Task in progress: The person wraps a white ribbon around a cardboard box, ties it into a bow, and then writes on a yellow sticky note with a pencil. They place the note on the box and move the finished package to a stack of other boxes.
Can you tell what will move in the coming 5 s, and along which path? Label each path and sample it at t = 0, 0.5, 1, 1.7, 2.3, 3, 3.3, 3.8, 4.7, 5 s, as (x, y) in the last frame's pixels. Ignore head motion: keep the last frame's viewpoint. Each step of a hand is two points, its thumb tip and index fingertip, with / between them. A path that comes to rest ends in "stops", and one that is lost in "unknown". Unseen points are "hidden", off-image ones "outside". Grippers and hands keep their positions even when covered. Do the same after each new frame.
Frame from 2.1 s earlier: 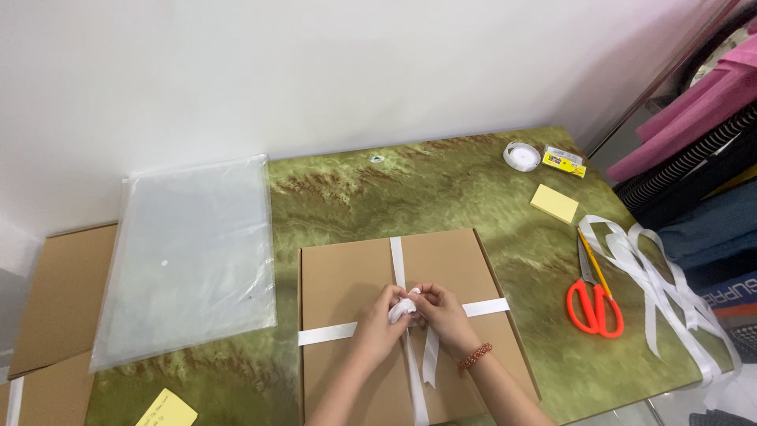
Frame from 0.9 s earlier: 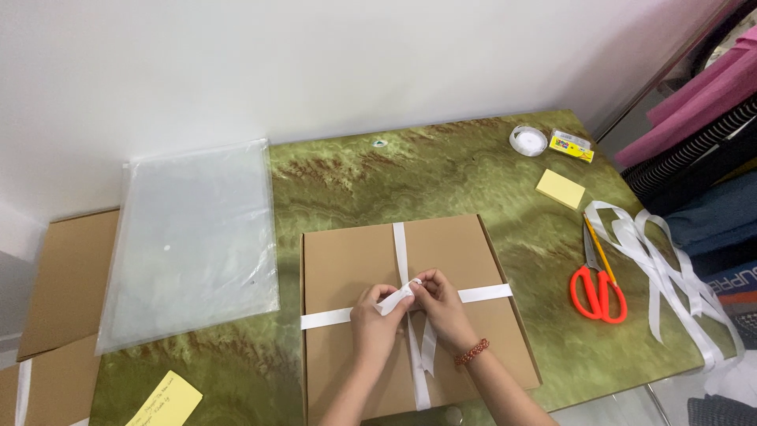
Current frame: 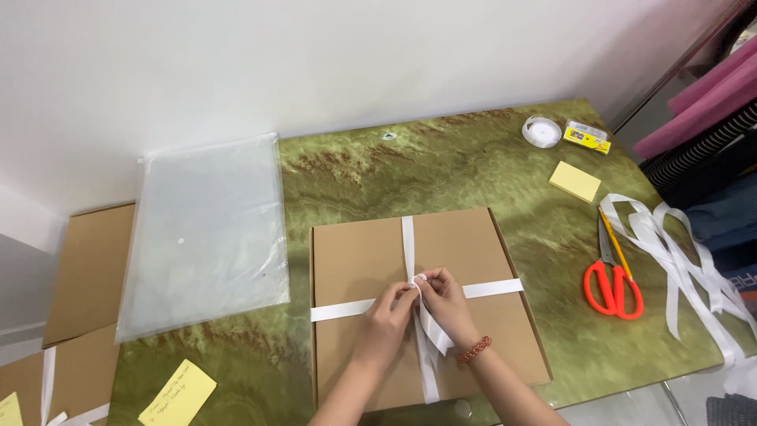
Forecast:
left hand: (408, 302)/(416, 291) (409, 295)/(408, 299) (377, 298)/(377, 298) (419, 297)/(416, 290) (421, 309)/(423, 301) (404, 306)/(416, 280) (410, 298)/(411, 300) (408, 296)/(412, 298) (418, 297)/(418, 296) (415, 300)/(418, 299)
right hand: (418, 279)/(420, 281) (425, 289)/(427, 287) (452, 289)/(452, 289) (453, 308)/(465, 313) (421, 289)/(431, 288) (420, 322)/(420, 286) (438, 306)/(434, 297) (444, 324)/(430, 315) (437, 328)/(451, 342) (439, 321)/(451, 326)

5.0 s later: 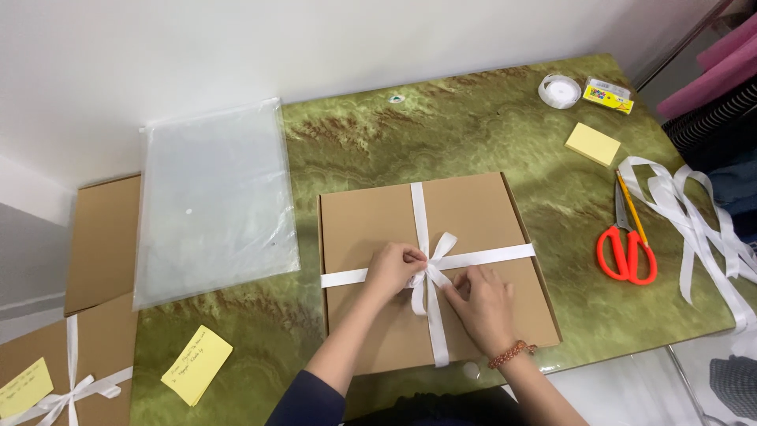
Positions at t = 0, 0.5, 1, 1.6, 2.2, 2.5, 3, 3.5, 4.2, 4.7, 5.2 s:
left hand: (423, 266)/(426, 266) (422, 267)/(429, 264) (423, 263)/(431, 263) (428, 266)/(427, 267) (400, 272)/(402, 260) (401, 283)/(407, 269) (397, 271)/(398, 268) (390, 258)/(396, 266) (400, 269)/(397, 269) (412, 260)/(406, 253) (555, 246)/(557, 243)
right hand: (447, 287)/(459, 291) (407, 308)/(426, 309) (421, 315)/(439, 322) (448, 289)/(458, 303) (468, 234)/(465, 236) (451, 241)/(458, 248) (449, 241)/(452, 245) (453, 246)/(450, 245) (468, 251)/(467, 254) (472, 248)/(477, 239) (640, 231)/(633, 232)

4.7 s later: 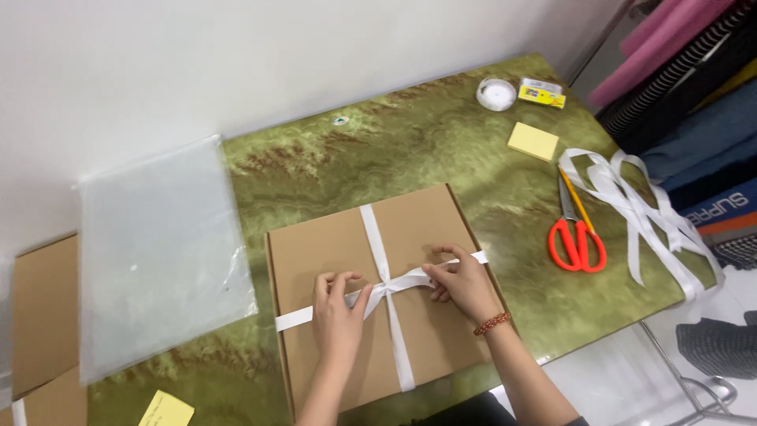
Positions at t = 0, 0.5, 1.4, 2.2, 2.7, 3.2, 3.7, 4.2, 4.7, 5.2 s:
white ribbon tied in a bow: (387, 288) (374, 277) stops
brown cardboard box: (387, 290) (387, 290) (387, 290) (387, 290) (387, 290) (386, 290) (373, 276) stops
yellow pencil: (577, 201) (586, 197) (542, 128) (529, 136) (459, 241) (474, 225) (468, 215) (491, 256) (479, 239) (479, 239)
yellow sticky note pad: (533, 141) (533, 141) (530, 139) (518, 191) (490, 292) (476, 284) (472, 275) (469, 277) stops
left hand: (368, 288)/(361, 281) (503, 253)/(505, 249) (505, 229)/(503, 227) (486, 281)/(488, 277) (461, 289)/(454, 287) (485, 359)/(457, 302) (477, 320)/(448, 281) (459, 304)/(455, 291) stops
right hand: (424, 266)/(429, 255) (585, 222)/(579, 223) (542, 151)/(548, 147) (530, 170)/(523, 172) (477, 261)/(472, 265) (480, 254)/(479, 252) (472, 240)/(477, 232) (438, 241)/(440, 246) (440, 246)/(455, 266) (441, 245)/(456, 265)

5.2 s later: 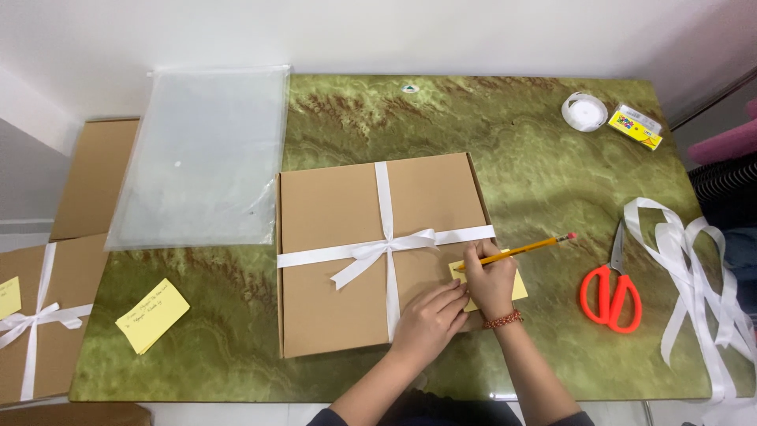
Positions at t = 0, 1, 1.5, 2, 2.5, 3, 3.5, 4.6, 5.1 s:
yellow pencil: (515, 252) (519, 254) (523, 254) (544, 249) (536, 260) (558, 284) (534, 248) stops
right hand: (471, 244)/(480, 271) (481, 242)/(482, 269) (485, 244)/(488, 272) (495, 234)/(500, 263) (485, 226)/(487, 232) (508, 238)/(508, 240) (484, 239)/(489, 266) stops

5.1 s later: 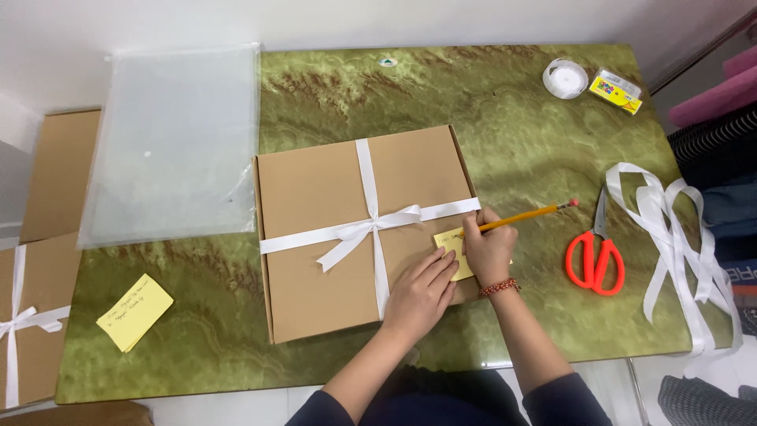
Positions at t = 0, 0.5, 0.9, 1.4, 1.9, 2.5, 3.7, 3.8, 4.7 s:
yellow pencil: (518, 218) (519, 218) (520, 221) (521, 217) (524, 219) (522, 221) (532, 216) stops
right hand: (473, 215)/(470, 236) (474, 216)/(471, 236) (476, 214)/(473, 236) (476, 215)/(474, 237) (482, 216)/(479, 237) (481, 213)/(474, 235) (491, 212)/(484, 232) stops

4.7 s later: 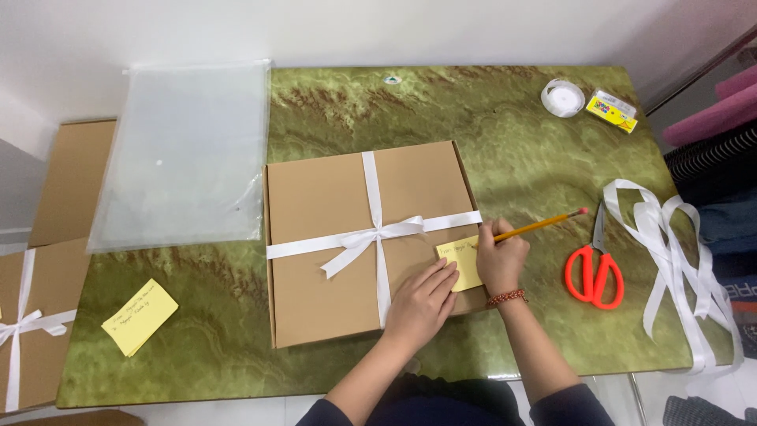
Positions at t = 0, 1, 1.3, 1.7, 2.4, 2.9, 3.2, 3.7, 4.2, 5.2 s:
yellow pencil: (533, 227) (517, 220) (516, 219) (516, 220) (521, 222) (524, 223) (528, 223) (534, 226) (537, 225) (491, 236)
yellow sticky note pad: (473, 260) (457, 258) stops
left hand: (455, 292)/(457, 275) (451, 287)/(458, 271) (450, 287)/(457, 271) (451, 287)/(457, 270) (452, 289)/(457, 272) (452, 287)/(457, 272) (451, 288)/(457, 272) (451, 288)/(456, 272) (453, 289)/(454, 276) (444, 291)/(446, 288)
right hand: (488, 226)/(484, 243) (474, 217)/(479, 244) (475, 216)/(477, 243) (476, 216)/(481, 242) (480, 215)/(484, 241) (484, 216)/(487, 242) (487, 219)/(491, 244) (493, 218)/(487, 243) (497, 219)/(491, 241) (448, 231)/(454, 258)

